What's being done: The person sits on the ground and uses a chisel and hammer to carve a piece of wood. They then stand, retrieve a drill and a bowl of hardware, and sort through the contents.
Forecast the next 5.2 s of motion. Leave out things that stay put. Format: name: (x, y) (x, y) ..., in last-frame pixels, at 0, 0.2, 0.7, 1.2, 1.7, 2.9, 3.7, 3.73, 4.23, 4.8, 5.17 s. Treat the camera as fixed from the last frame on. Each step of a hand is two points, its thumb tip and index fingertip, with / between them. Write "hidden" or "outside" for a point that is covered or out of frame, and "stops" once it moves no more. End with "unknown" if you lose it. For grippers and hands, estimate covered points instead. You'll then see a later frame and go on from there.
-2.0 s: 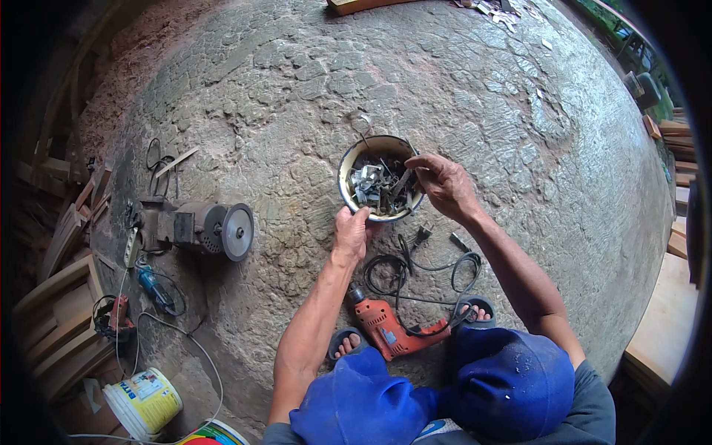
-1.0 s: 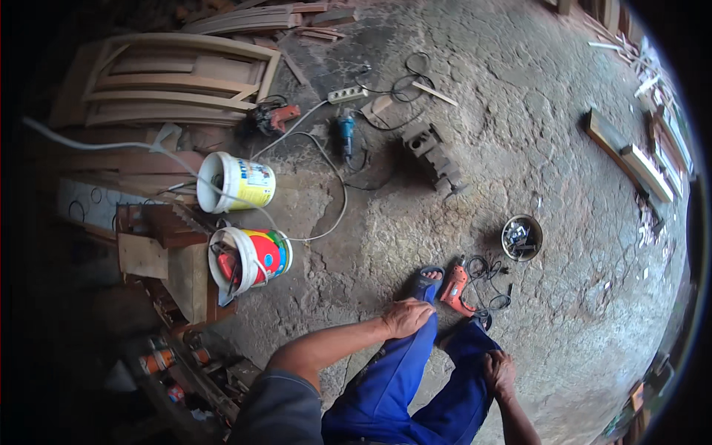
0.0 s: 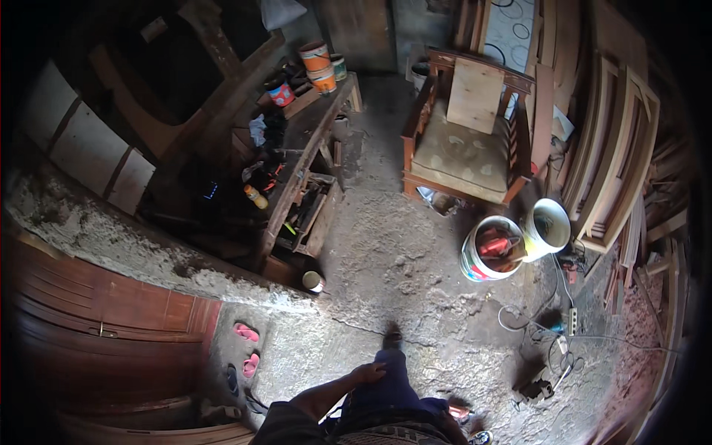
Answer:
small white plastic cup of nails: hidden hidden hidden hidden hidden (482, 204) (509, 202) (509, 202) (504, 207) stops
left hand: (384, 374)/(383, 367) (352, 367)/(351, 370) (342, 321)/(345, 322) (375, 201)/(373, 206) (466, 153)/(465, 153) (478, 154)/(475, 150) (480, 159)/(477, 154) stops
right hand: (444, 407)/(448, 404) (447, 376)/(448, 373) (438, 291)/(437, 294) (449, 283)/(444, 290) (453, 260)/(446, 265) (484, 214)/(483, 214) (521, 205)/(523, 206) (522, 204)/(524, 206) (503, 211)/(502, 214) (509, 219)/(510, 223) (493, 215)/(492, 220)

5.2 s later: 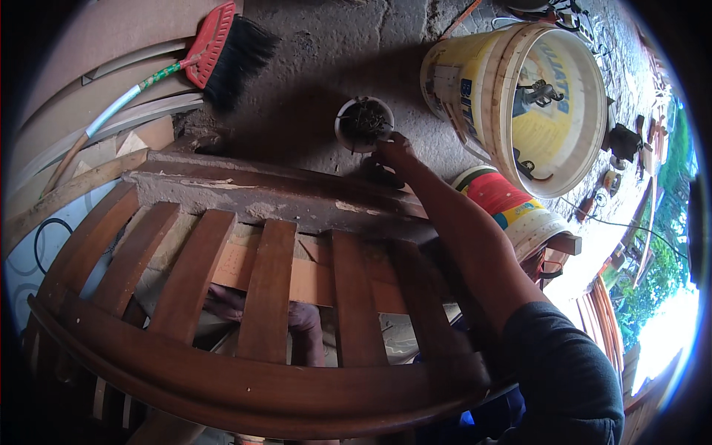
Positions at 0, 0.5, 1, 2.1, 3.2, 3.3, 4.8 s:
small white plastic cup of nails: (364, 125) (362, 117) (593, 331) (561, 436) (579, 409) (577, 408) (569, 401)
left hand: (301, 284)/(278, 270) (299, 275)/(275, 260) (235, 325)/(220, 294) (552, 437)/(564, 416) (582, 409)/(586, 384) (581, 408)/(584, 384) (578, 400)/(576, 375)
right hand: (377, 144)/(380, 138) (378, 135)/(373, 125) (579, 326)/(565, 302) (558, 436)/(565, 436) (583, 406)/(584, 400) (582, 404)/(582, 399) (568, 397)/(567, 390)

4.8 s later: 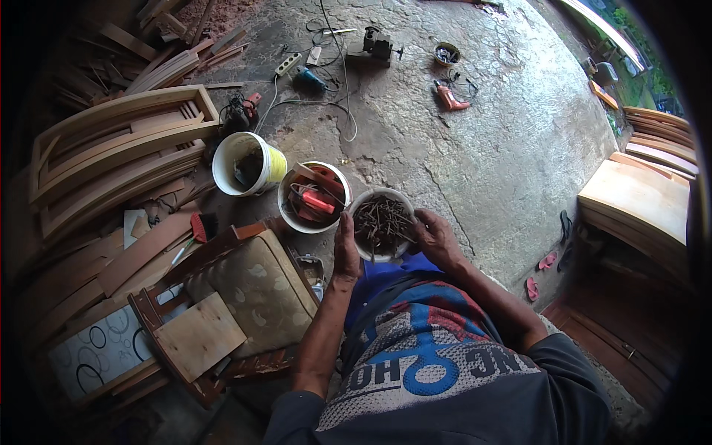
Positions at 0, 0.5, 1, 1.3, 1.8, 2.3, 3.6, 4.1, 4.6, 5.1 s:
small white plastic cup of nails: (382, 224) (377, 220) (371, 221) (375, 218) (376, 223) (388, 229) (379, 230) (373, 216) (367, 216) (365, 213)
left hand: (339, 214)/(355, 203) (336, 216)/(351, 201) (331, 217)/(348, 204) (337, 212)/(359, 200) (349, 210)/(376, 204) (347, 211)/(374, 205) (344, 209)/(376, 204) (328, 209)/(355, 196) (329, 211)/(353, 198) (324, 212)/(343, 194)
right hand: (413, 222)/(411, 219) (409, 216)/(408, 205) (402, 213)/(402, 202) (389, 225)/(383, 213) (381, 238)/(376, 220) (409, 249)/(400, 234) (382, 230)/(370, 216) (411, 232)/(404, 219) (387, 238)/(394, 205) (395, 246)/(405, 209)

